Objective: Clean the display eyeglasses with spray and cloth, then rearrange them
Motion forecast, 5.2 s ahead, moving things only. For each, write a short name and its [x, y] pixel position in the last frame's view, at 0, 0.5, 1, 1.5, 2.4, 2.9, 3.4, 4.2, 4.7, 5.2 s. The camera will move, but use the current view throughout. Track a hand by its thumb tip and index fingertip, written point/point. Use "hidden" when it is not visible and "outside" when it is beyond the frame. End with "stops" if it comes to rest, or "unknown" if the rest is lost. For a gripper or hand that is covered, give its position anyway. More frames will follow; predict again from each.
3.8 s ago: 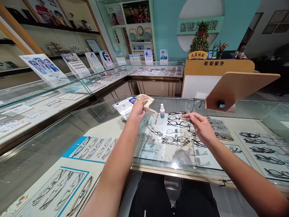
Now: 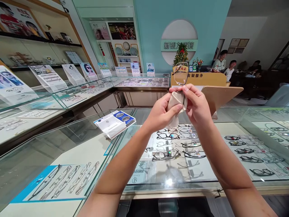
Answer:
beige cleaning cloth: [175, 107] [173, 112] [174, 110] [160, 105] [155, 107] [162, 107] [162, 110] [163, 106] [149, 110] [152, 91]
thin half-rim eyeglasses: [180, 84] [179, 87] [180, 86] [167, 98] [168, 99] [169, 101] [168, 101] [169, 101] [178, 96] [176, 103]
left hand: [184, 104]/[183, 98] [180, 99]/[180, 103] [171, 91]/[176, 98] [153, 82]/[160, 92] [154, 85]/[160, 90] [168, 96]/[165, 92] [163, 89]/[166, 98] [169, 95]/[168, 94] [147, 82]/[147, 93] [176, 107]/[164, 80]
right hand: [182, 86]/[181, 94] [179, 88]/[180, 95] [180, 88]/[179, 94] [169, 103]/[170, 106] [169, 101]/[172, 106] [169, 102]/[171, 106] [169, 105]/[172, 110] [170, 104]/[171, 109] [179, 96]/[180, 101] [179, 99]/[182, 106]

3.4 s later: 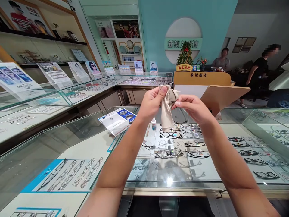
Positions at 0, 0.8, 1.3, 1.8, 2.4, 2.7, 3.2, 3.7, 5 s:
beige cleaning cloth: [167, 108] [168, 104] [154, 108] [158, 89] [142, 90] [135, 89] [139, 91] [139, 92] [147, 89]
thin half-rim eyeglasses: [173, 99] [174, 100] [184, 94] [182, 101] [175, 85] [170, 77] [172, 80] [170, 81] [175, 79]
left hand: [170, 87]/[171, 97] [176, 93]/[173, 92] [154, 80]/[153, 91] [181, 106]/[170, 78] [171, 95]/[150, 73] [164, 88]/[141, 71] [168, 88]/[146, 76] [170, 89]/[148, 75] [169, 89]/[155, 72]
right hand: [174, 104]/[178, 108] [176, 103]/[176, 108] [185, 94]/[185, 100] [185, 98]/[188, 105] [209, 90]/[212, 78] [192, 97]/[206, 75] [192, 91]/[204, 77] [189, 90]/[194, 79] [191, 94]/[204, 74]

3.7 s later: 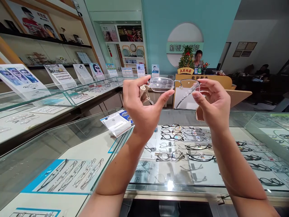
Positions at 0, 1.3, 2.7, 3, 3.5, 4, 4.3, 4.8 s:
beige cleaning cloth: [144, 94] [151, 91] [151, 95] [152, 96] [151, 97] [154, 95] [151, 95] [148, 94]
thin half-rim eyeglasses: [174, 84] [179, 82] [180, 85] [181, 85] [183, 86] [183, 86] [179, 86] [178, 86]
left hand: [175, 92]/[153, 79] [172, 92]/[159, 75] [173, 96]/[153, 76] [175, 95]/[156, 76] [179, 95]/[158, 80] [174, 92]/[161, 80] [174, 92]/[158, 78] [173, 92]/[153, 74]
right hand: [192, 93]/[197, 82] [194, 97]/[207, 78] [210, 84]/[205, 81] [210, 83]/[204, 81] [209, 83]/[205, 84] [212, 82]/[206, 87] [205, 85]/[200, 86] [199, 87]/[196, 88]

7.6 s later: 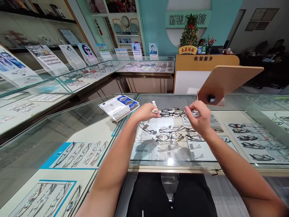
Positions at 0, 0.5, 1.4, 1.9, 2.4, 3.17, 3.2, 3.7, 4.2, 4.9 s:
beige cleaning cloth: [155, 111] [161, 116] [163, 120] [164, 118] [168, 112] [164, 109] [164, 110] [170, 113] hidden hidden
black round-frame eyeglasses: [173, 113] [184, 88] [184, 105] [184, 105] [180, 104] [174, 98] [175, 98] [184, 108] [192, 101] [190, 103]
left hand: [161, 117]/[158, 117] [177, 107]/[172, 109] [181, 111]/[179, 109] [181, 111]/[179, 108] [178, 110]/[178, 108] [175, 105]/[173, 103] [175, 106]/[174, 103] [183, 115]/[171, 109] unknown
right hand: [186, 109]/[189, 114] [184, 104]/[183, 104] [181, 111]/[182, 113] [182, 109]/[184, 113] [191, 102]/[197, 96] [190, 111]/[189, 98] [189, 111]/[187, 100] [179, 111]/[178, 113] [188, 103]/[185, 104] [186, 104]/[183, 105]

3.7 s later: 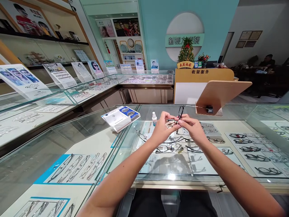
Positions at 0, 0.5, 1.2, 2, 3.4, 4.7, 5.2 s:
beige cleaning cloth: [170, 124] hidden hidden [161, 140] hidden [141, 111] [151, 117]
black round-frame eyeglasses: [179, 120] [186, 114] [185, 115] [181, 118] [179, 119] [181, 118] [184, 115]
small white spray bottle: [154, 119] [154, 119] [154, 118] [161, 120] [166, 123] [151, 116] [151, 116]
right hand: [178, 121]/[177, 124] [186, 114]/[183, 115] [185, 115]/[182, 116] [182, 118]/[181, 122] [182, 118]/[177, 122] [182, 118]/[179, 121] [187, 114]/[184, 118]

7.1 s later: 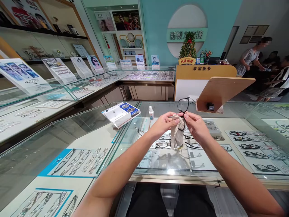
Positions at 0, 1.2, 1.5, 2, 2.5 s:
beige cleaning cloth: [177, 131] [179, 97] [176, 95] [167, 93] [163, 92]
black round-frame eyeglasses: [182, 114] [189, 72] [186, 72] [183, 77] [177, 88]
left hand: [181, 121]/[180, 116] [185, 75]/[189, 79] [187, 87]/[185, 78] [165, 72]/[173, 80] [157, 68]/[168, 76]
right hand: [183, 115]/[179, 116] [189, 72]/[178, 77] [187, 74]/[178, 79] [187, 77]/[180, 82] [179, 86]/[174, 92]

